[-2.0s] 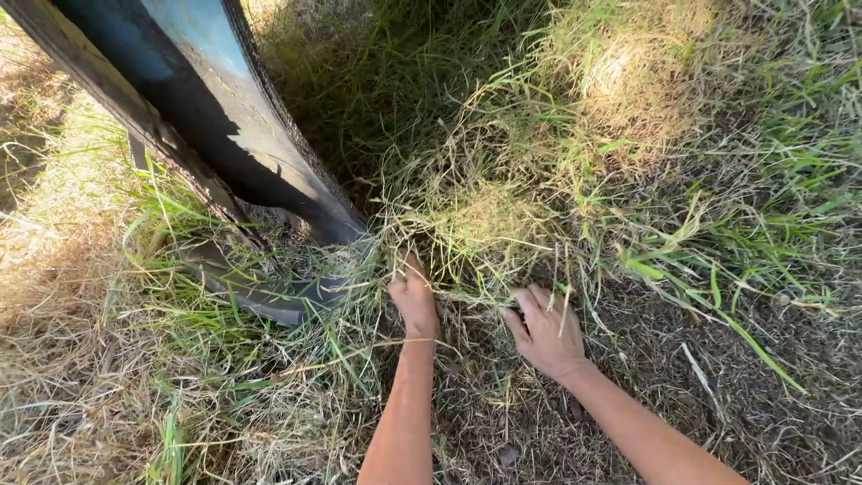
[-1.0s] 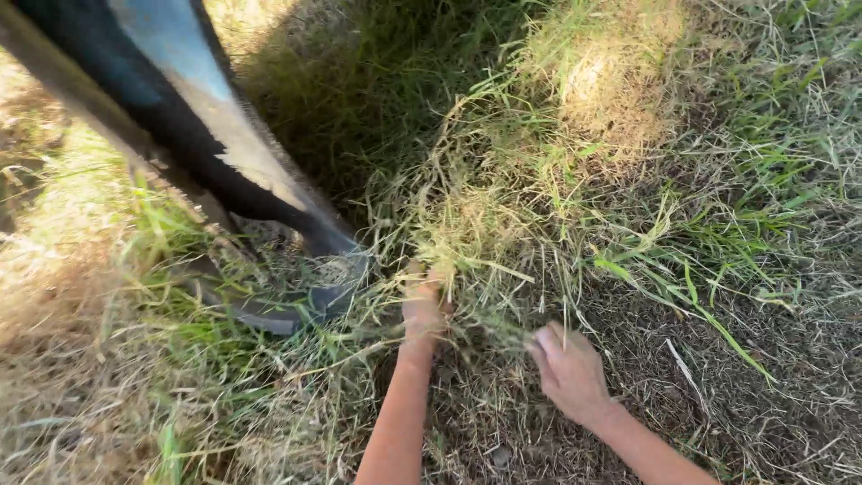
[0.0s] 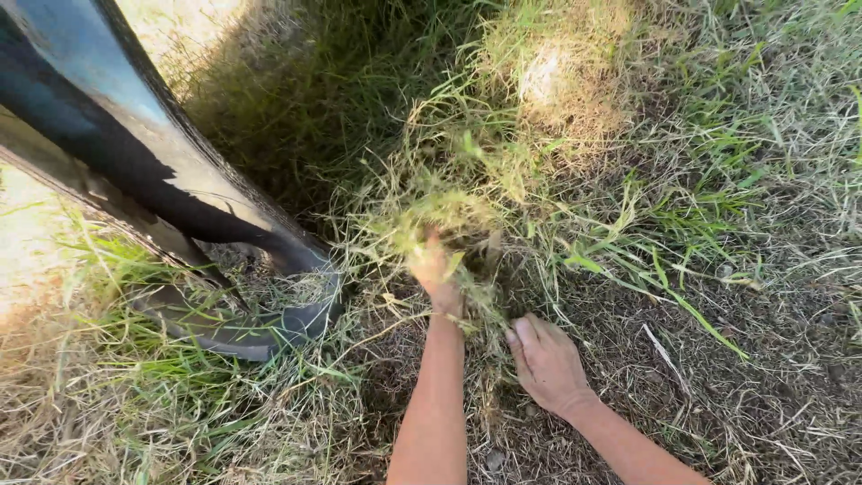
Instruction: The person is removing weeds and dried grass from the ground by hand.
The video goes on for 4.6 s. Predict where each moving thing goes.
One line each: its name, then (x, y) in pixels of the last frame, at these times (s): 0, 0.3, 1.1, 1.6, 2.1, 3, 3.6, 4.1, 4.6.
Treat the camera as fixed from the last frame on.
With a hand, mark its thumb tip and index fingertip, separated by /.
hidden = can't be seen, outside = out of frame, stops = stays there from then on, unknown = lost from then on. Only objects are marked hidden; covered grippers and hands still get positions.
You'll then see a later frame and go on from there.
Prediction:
bunch of dried grass: (442, 242) (426, 308) (433, 261) (437, 281) (499, 360) (367, 402) (293, 407) stops
left hand: (435, 234)/(448, 247) (425, 315)/(427, 309) (426, 321)/(418, 302) (440, 341)/(447, 314) (485, 398)/(477, 356) (347, 389)/(345, 375) (306, 446)/(265, 394) (436, 338)/(425, 304) (609, 311)/(614, 305)
right hand: (510, 335)/(521, 337) (515, 347)/(515, 329) (478, 291)/(445, 263) (479, 287)/(468, 260) (515, 360)/(501, 347) (540, 293)/(535, 287) (456, 341)/(410, 336) (475, 390)/(471, 386) (833, 342)/(827, 321)

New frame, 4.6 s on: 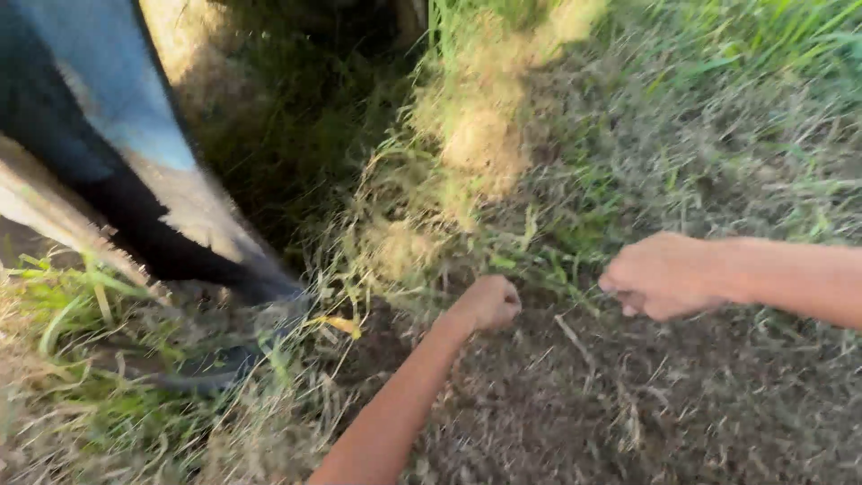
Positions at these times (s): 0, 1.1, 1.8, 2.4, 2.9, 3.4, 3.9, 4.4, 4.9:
bunch of green weeds: (566, 256) (566, 256) (563, 239) (560, 237) (562, 239) (552, 222) (559, 225) (571, 213) (564, 218)
small tuft of green grass: hidden (586, 271) (594, 258) (612, 260) (603, 262) (567, 234) (605, 242) (621, 286) (622, 283)
left hand: (512, 312)/(516, 308) (553, 295)/(546, 274) (561, 273)/(544, 263) (568, 268)/(571, 263) (539, 295)/(529, 279) (537, 254)/(533, 246) (543, 270)/(542, 265) (558, 254)/(549, 234) (554, 249)/(548, 246)
right hand: (637, 310)/(634, 297) (575, 264)/(583, 265) (582, 257)/(579, 258) (592, 255)/(587, 261) (584, 266)/(586, 261) (552, 244)/(550, 240) (592, 234)/(589, 242) (616, 287)/(621, 301) (615, 279)/(616, 289)

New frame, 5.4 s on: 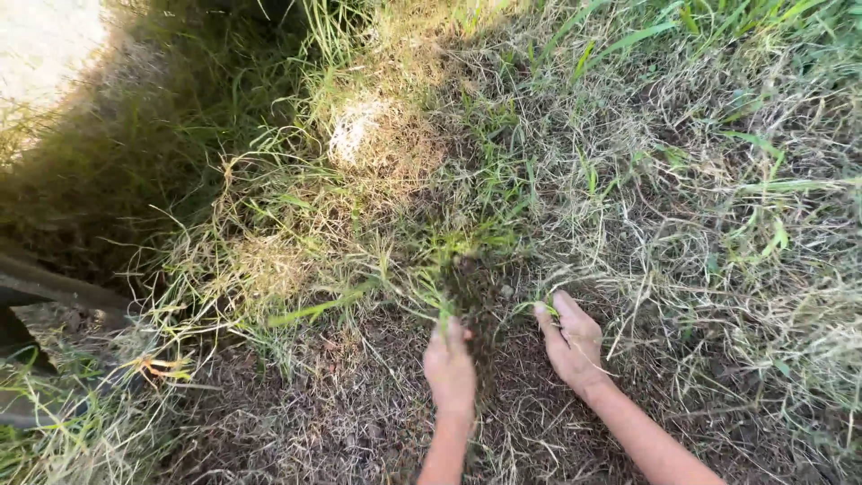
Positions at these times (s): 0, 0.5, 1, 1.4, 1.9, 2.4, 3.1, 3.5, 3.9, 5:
bunch of green weeds: (455, 263) (466, 248) (465, 240) (465, 298) (453, 295) (465, 291) (459, 271) (461, 235) (456, 241) (453, 236)
small tuft of green grass: (545, 309) (549, 309) (550, 304) (553, 282) (523, 256) (554, 320) (557, 285) (533, 291) (527, 292) (524, 297)
left hand: (457, 316)/(462, 312) (489, 286)/(494, 267) (482, 256)/(486, 251) (492, 352)/(499, 347) (477, 326)/(488, 328) (490, 314)/(498, 318) (485, 300)/(482, 294) (470, 271)/(458, 252) (472, 277)/(470, 248) (448, 242)/(449, 240)
right hand: (537, 308)/(556, 319) (539, 307)/(559, 323) (540, 302)/(555, 315) (540, 280)/(549, 277) (510, 257)/(515, 248) (554, 323)/(541, 326) (548, 288)/(553, 292) (525, 293)/(538, 301) (520, 295)/(536, 296) (517, 296)/(532, 293)

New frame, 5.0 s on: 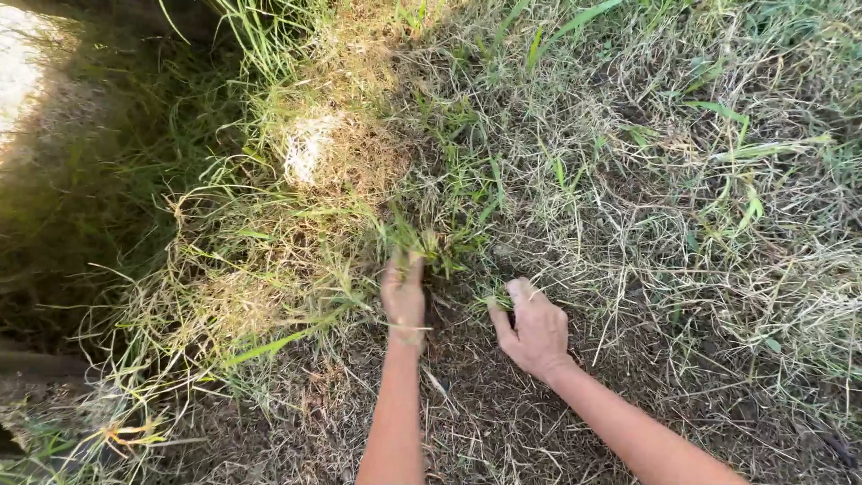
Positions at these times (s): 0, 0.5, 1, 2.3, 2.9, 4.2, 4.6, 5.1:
bunch of green weeds: (420, 245) (416, 256) (419, 257) (414, 295) (437, 243) (466, 256) (454, 242) (443, 263)
left hand: (415, 253)/(418, 250) (414, 273)/(421, 274) (461, 272)/(431, 252) (434, 298)/(432, 293) (454, 252)/(450, 235) (460, 268)/(466, 239) (469, 240)/(470, 226) (450, 267)/(442, 267)

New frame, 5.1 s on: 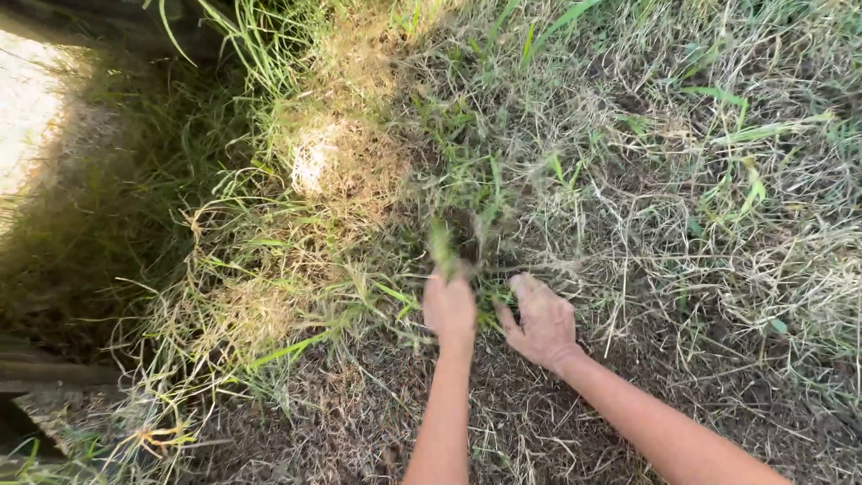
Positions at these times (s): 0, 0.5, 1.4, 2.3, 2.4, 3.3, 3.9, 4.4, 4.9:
bunch of green weeds: (447, 263) (430, 321) (534, 357) (451, 256) (451, 253) (447, 281) (453, 307) (424, 356) (404, 311)
small tuft of green grass: (501, 296) (483, 285) (560, 339) (492, 310) (492, 307) (492, 310) (493, 313) (494, 306) (495, 307)
left hand: (454, 267)/(446, 267) (458, 327)/(444, 304) (514, 377)/(510, 372) (430, 273)/(421, 259) (436, 264)/(435, 264) (428, 320)/(425, 261) (447, 327)/(441, 316) (401, 398)/(408, 364) (394, 339)/(391, 319)
right hand: (499, 299)/(514, 284) (497, 289)/(488, 275) (553, 338)/(545, 334) (494, 324)/(499, 301) (496, 324)/(501, 302) (496, 326)/(502, 306) stops

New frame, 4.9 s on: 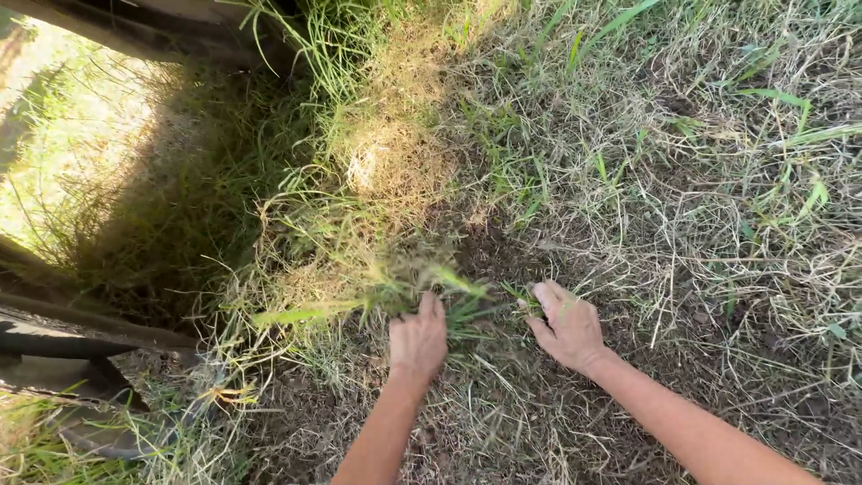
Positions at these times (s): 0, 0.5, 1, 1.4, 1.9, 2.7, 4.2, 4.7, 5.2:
bunch of green weeds: (438, 299) (434, 310) (436, 296) (424, 298) (406, 375) (362, 425) hidden hidden hidden
clump of long grass stems: hidden hidden hidden hidden hidden (423, 291) (423, 291) (414, 268) (388, 250)
left hand: (428, 325)/(425, 306) (415, 335)/(418, 302) (431, 337)/(422, 309) (422, 321)/(418, 312) (418, 376)/(413, 355) (355, 443)/(355, 377) (277, 403)/(278, 393) (405, 332)/(421, 294) (407, 284)/(416, 266)
right hand: (531, 317)/(538, 304) (531, 320)/(537, 303) (528, 319)/(535, 297) (529, 323)/(536, 305) (525, 295)/(542, 291) (435, 390)/(424, 388) (388, 395)/(400, 385) (483, 350)/(467, 329) (465, 309)/(443, 289)

